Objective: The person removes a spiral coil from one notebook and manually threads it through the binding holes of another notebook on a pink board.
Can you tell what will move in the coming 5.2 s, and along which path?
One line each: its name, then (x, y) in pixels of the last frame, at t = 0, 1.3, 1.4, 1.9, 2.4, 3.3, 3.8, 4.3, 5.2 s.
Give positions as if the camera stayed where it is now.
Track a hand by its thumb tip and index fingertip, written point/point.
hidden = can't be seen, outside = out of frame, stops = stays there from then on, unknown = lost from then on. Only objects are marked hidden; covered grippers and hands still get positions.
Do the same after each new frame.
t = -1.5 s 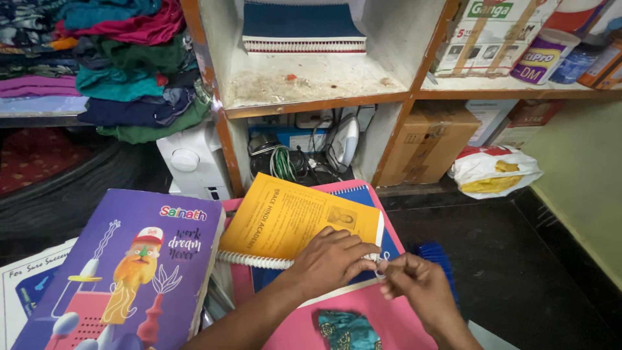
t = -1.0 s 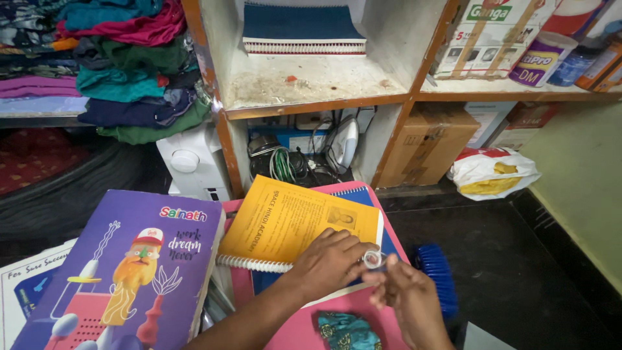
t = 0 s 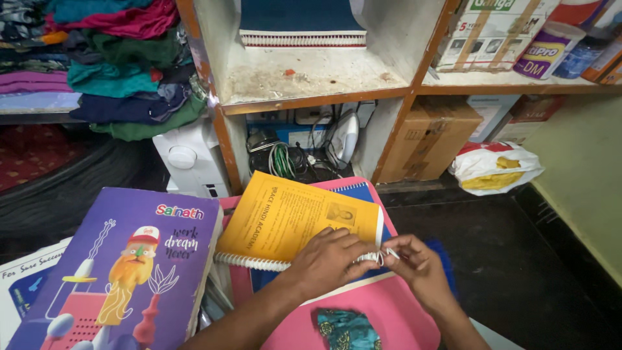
orange spiral-bound notebook: (299, 222) (295, 204) (295, 202) (296, 204) (292, 204) (299, 201) (299, 202) (322, 194) (328, 213)
white spiral binding coil: (290, 265) (309, 219) (309, 219) (308, 221) (306, 221) (310, 224) (311, 226) (322, 202) (333, 170)
left hand: (373, 270)/(377, 249) (339, 213)/(339, 195) (343, 214)/(340, 194) (339, 210)/(340, 195) (345, 211)/(340, 184) (345, 220)/(344, 181) (338, 218)/(331, 174) (317, 216)/(309, 200) (329, 197)/(322, 175)
right hand: (388, 259)/(388, 244) (359, 200)/(370, 171) (358, 200)/(368, 173) (355, 205)/(363, 183) (353, 211)/(353, 196) (355, 209)/(359, 201) (351, 219)/(358, 194) (371, 202)/(384, 182) (373, 186)/(383, 175)

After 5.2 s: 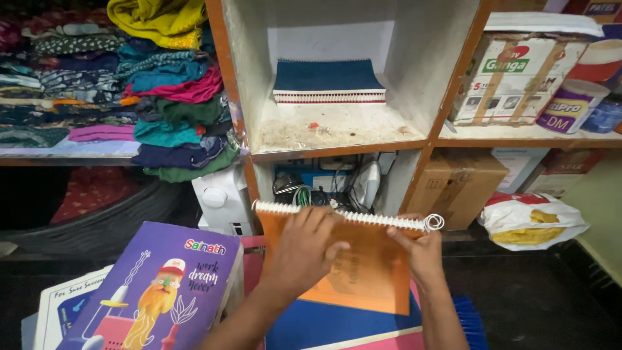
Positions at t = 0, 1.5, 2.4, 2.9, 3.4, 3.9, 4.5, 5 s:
orange spiral-bound notebook: (340, 258) (322, 273) (321, 282) (317, 284) stops
white spiral binding coil: (346, 217) (331, 237) (327, 247) (325, 244) (322, 244) (322, 244) (321, 245) (317, 245)
left hand: (340, 242)/(334, 222) (345, 250)/(345, 231) (339, 249)/(349, 231) (362, 253)/(357, 235) (365, 255)/(358, 241) (360, 258)/(362, 236) stops
right hand: (386, 233)/(397, 223) (379, 251)/(388, 236) (375, 258)/(384, 240) (376, 257)/(386, 236) (370, 258)/(380, 236) (369, 258)/(389, 217) (368, 259)/(387, 217) (368, 258)/(384, 220)

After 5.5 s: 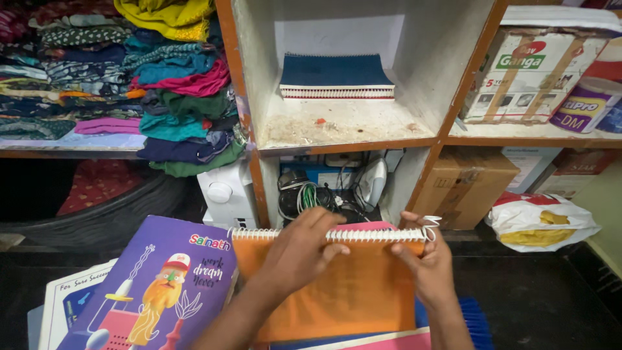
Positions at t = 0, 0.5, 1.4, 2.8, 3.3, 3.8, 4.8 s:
orange spiral-bound notebook: (328, 284) (326, 288) (329, 287) (325, 285) (328, 297) (334, 309) (333, 306)
white spiral binding coil: (333, 235) (331, 240) (336, 237) (319, 228) (318, 239) (325, 250) (327, 253)
left hand: (350, 250)/(344, 222) (347, 248)/(335, 239) (336, 242)/(334, 231) (308, 230)/(301, 233) (281, 247)/(287, 238) (306, 257)/(303, 249) (311, 252)/(315, 251)
right hand: (390, 247)/(403, 215) (389, 248)/(402, 216) (390, 251)/(405, 216) (323, 235)/(326, 232) (327, 256)/(319, 244) (339, 273)/(333, 263) (337, 247)/(341, 245)

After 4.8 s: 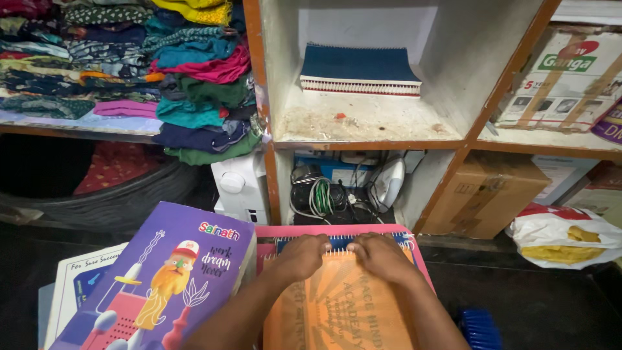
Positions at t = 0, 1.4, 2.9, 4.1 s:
orange spiral-bound notebook: (342, 307) (347, 303) (351, 291) (346, 292)
white spiral binding coil: (338, 253) (342, 250) (356, 237) (353, 238)
left hand: (323, 250)/(326, 249) (300, 250)/(300, 245) (315, 228)/(313, 217) (319, 232)/(319, 219)
right hand: (349, 247)/(354, 245) (332, 238)/(335, 240) (333, 245)/(333, 228) (355, 251)/(360, 240)

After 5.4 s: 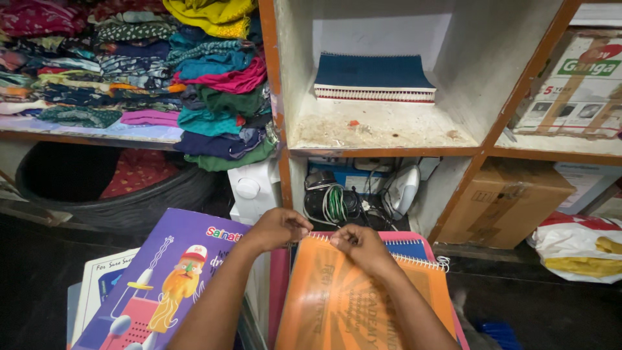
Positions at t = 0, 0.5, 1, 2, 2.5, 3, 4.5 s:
orange spiral-bound notebook: (362, 301) (365, 301) (362, 307) (369, 305) (369, 304) (370, 302) (399, 287)
white spiral binding coil: (371, 250) (373, 249) (368, 248) (370, 252) (378, 253) (380, 252) (350, 256)
left hand: (307, 233)/(310, 229) (304, 226)/(306, 215) (306, 235)/(307, 229) (422, 257)/(412, 260) (426, 266)/(418, 259) (421, 261)/(415, 258) (381, 211)/(378, 215)
right hand: (332, 241)/(334, 242) (342, 236)/(341, 241) (427, 244)/(423, 240) (435, 266)/(437, 262) (432, 263)/(427, 258) (458, 284)/(458, 262) (448, 274)/(445, 263)

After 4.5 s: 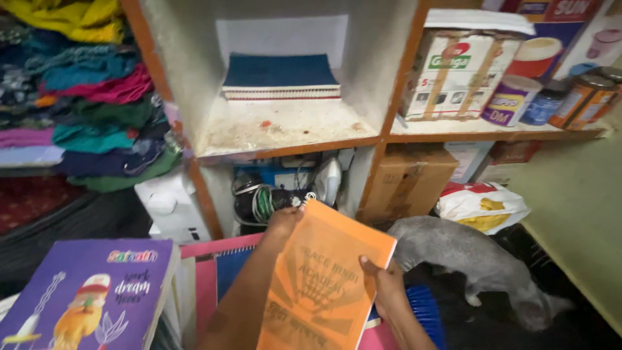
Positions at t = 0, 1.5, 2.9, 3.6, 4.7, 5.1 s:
orange spiral-bound notebook: (326, 280) (300, 275) (302, 286) stops
white spiral binding coil: (277, 261) (247, 272) (249, 284) stops
left hand: (304, 211)/(303, 215) (276, 203)/(271, 201) (274, 229)/(260, 224) (267, 219)/(261, 227) (262, 234)/(258, 239) (263, 231)/(263, 235)
right hand: (363, 259)/(360, 249) (335, 237)/(340, 222) (331, 244)/(336, 233) (330, 243)/(337, 230) stops

